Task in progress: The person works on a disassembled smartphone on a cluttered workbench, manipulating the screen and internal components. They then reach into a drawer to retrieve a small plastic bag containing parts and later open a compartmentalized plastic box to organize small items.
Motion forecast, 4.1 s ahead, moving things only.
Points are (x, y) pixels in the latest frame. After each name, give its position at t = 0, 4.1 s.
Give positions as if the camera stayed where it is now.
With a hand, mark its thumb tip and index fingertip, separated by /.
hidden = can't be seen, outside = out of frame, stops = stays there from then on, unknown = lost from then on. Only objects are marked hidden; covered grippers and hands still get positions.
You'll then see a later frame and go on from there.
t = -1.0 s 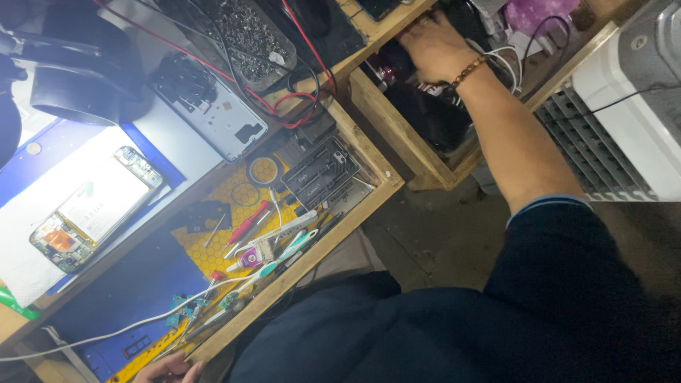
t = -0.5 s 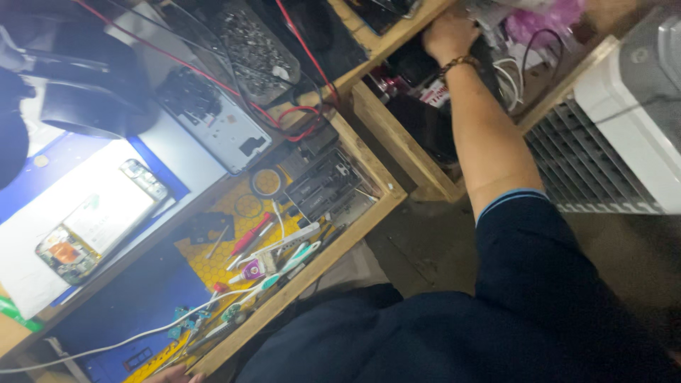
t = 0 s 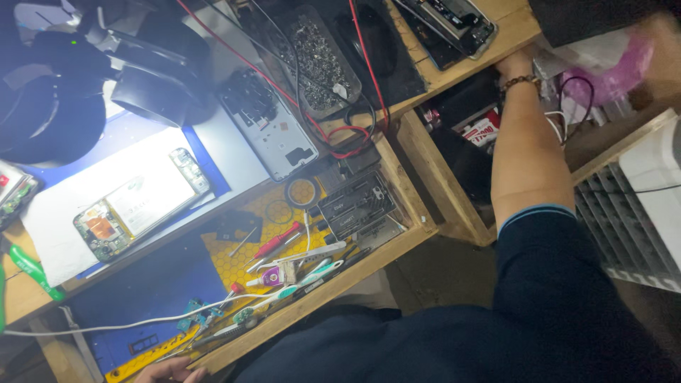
left hand: (205, 350)/(191, 342) (224, 350)/(207, 341)

